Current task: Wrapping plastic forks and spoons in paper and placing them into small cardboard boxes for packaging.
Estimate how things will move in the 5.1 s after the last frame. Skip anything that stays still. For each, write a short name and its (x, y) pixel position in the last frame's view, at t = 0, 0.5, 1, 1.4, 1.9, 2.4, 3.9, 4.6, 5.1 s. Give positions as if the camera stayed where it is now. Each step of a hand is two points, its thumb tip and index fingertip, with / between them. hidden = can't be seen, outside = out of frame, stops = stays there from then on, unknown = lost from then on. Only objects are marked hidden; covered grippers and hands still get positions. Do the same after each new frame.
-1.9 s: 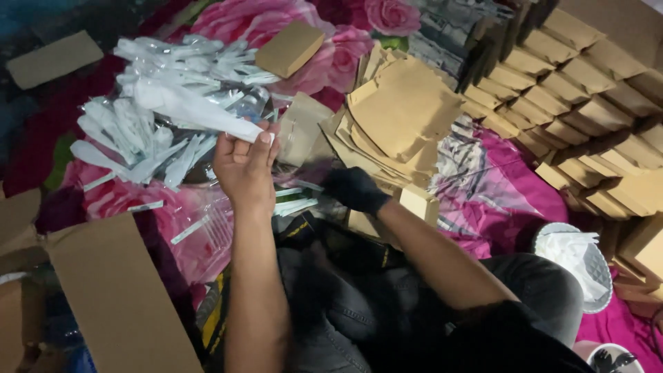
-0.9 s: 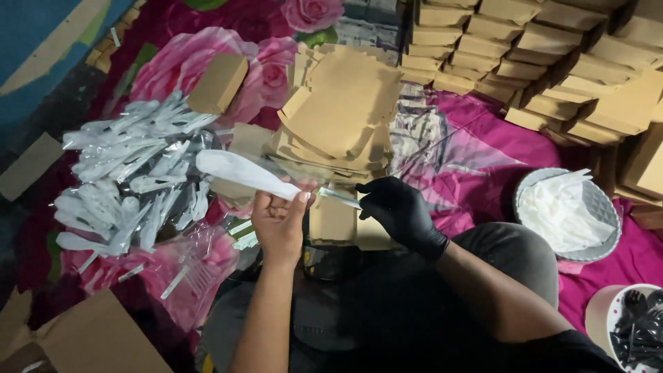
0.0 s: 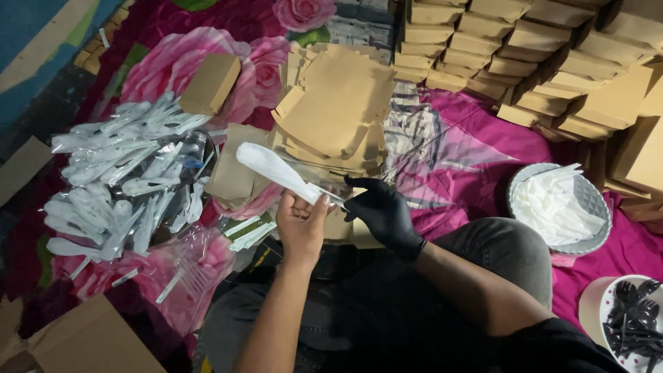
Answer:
napkin-wrapped cutlery in clear sleeve: (276, 171) (293, 173) (281, 175) (282, 175) (269, 173) (280, 175) (322, 184) (340, 191) (339, 201)
paper-wrapped toothpick: (328, 196) (326, 192) (319, 191) (315, 185) (302, 182) (306, 178) hidden hidden hidden
left hand: (327, 199)/(310, 184) (341, 202)/(325, 198) (326, 198)/(314, 185) (326, 195)/(315, 187) (320, 191)/(300, 177) (327, 194)/(311, 188) (332, 201)/(316, 192) (335, 201)/(333, 192) (335, 195)/(339, 194)
right hand: (344, 205)/(346, 181) (341, 205)/(347, 181) (341, 209)/(347, 188) (347, 204)/(348, 186) (361, 204)/(348, 179) (364, 206)/(346, 180) (341, 217)/(341, 215) (352, 196)/(352, 192) (353, 196)/(352, 195)

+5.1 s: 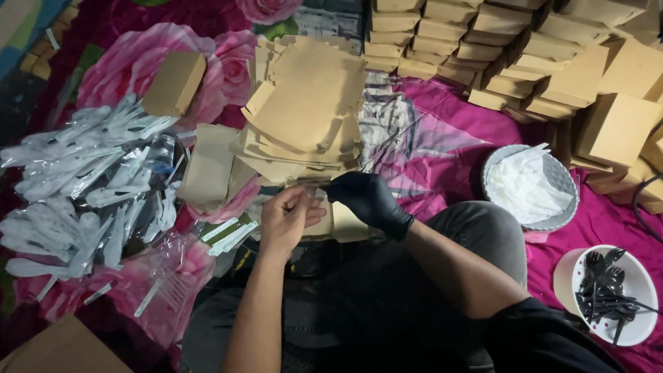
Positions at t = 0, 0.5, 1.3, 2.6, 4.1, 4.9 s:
napkin-wrapped cutlery in clear sleeve: (316, 196) (322, 188) (326, 181) (319, 211) (308, 210) (401, 157)
left hand: (311, 190)/(316, 189) (312, 191)/(317, 195) (302, 195)/(306, 185) (322, 235)/(318, 243) (325, 234)/(322, 239) (282, 163)/(288, 147)
right hand: (329, 190)/(329, 189) (328, 193)/(327, 192) (322, 203)/(320, 194) (336, 234)/(336, 234) (329, 224)/(333, 222) (415, 173)/(411, 171)

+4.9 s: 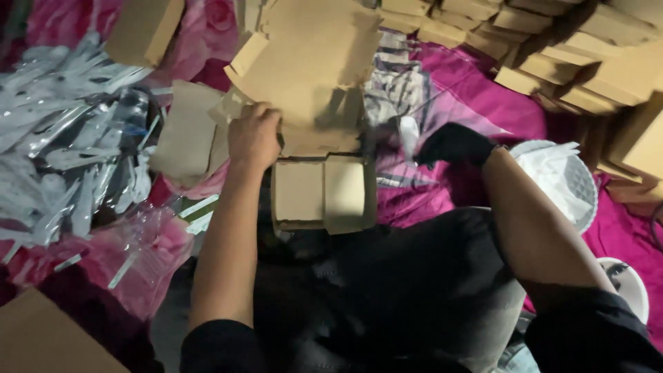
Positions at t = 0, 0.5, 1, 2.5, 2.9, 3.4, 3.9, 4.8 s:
brown paper liner sheet: (187, 130) (187, 130) (175, 149) (304, 200) (301, 194) (300, 194) (293, 193) (285, 196)
left hand: (272, 136)/(280, 117) (183, 162)/(159, 162) (143, 168)/(135, 169) (299, 228)/(296, 214) (291, 227)/(290, 218) (289, 222)/(288, 217) (314, 231)/(304, 226) (309, 235)/(312, 229)
right hand: (423, 162)/(419, 158) (422, 177)/(416, 170) (445, 139)/(437, 137) (306, 165)/(308, 158) (310, 166)/(309, 158) (309, 166)/(299, 148) (291, 199)/(283, 183) (295, 194)/(282, 170)

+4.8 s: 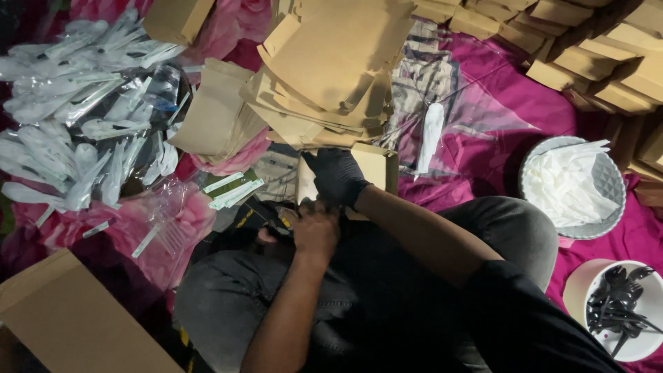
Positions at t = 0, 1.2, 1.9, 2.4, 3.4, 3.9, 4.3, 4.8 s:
napkin-wrapped cutlery in clear sleeve: (430, 138) (433, 120) (315, 178) (320, 184) (323, 186) (325, 188) stops
brown paper liner sheet: (310, 178) (325, 183) hidden hidden hidden hidden hidden hidden
left hand: (330, 220)/(332, 214) (305, 220)/(312, 203) (315, 208)/(304, 187) (309, 205)/(300, 188) (327, 204)/(307, 173) (323, 204)/(312, 181) (313, 177)/(313, 162) (317, 183)/(320, 171)
right hand: (319, 179)/(307, 154) (426, 114)/(442, 113) (312, 180)/(324, 165) (317, 187)/(323, 164) (323, 187)/(319, 153) (316, 180)/(316, 161) (323, 176)/(316, 164) (324, 168)/(314, 154)

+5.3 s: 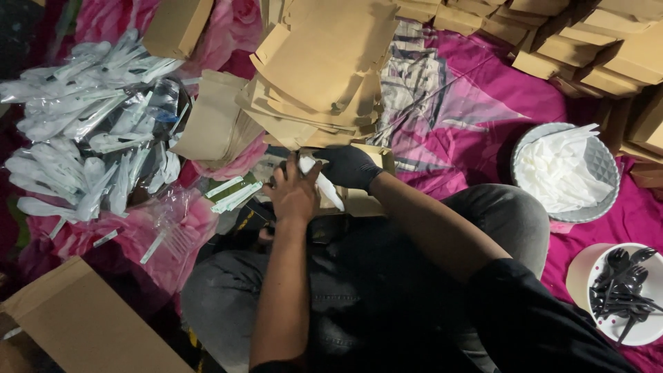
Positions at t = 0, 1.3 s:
right hand: (319, 166)/(312, 151) (321, 182)/(321, 179)

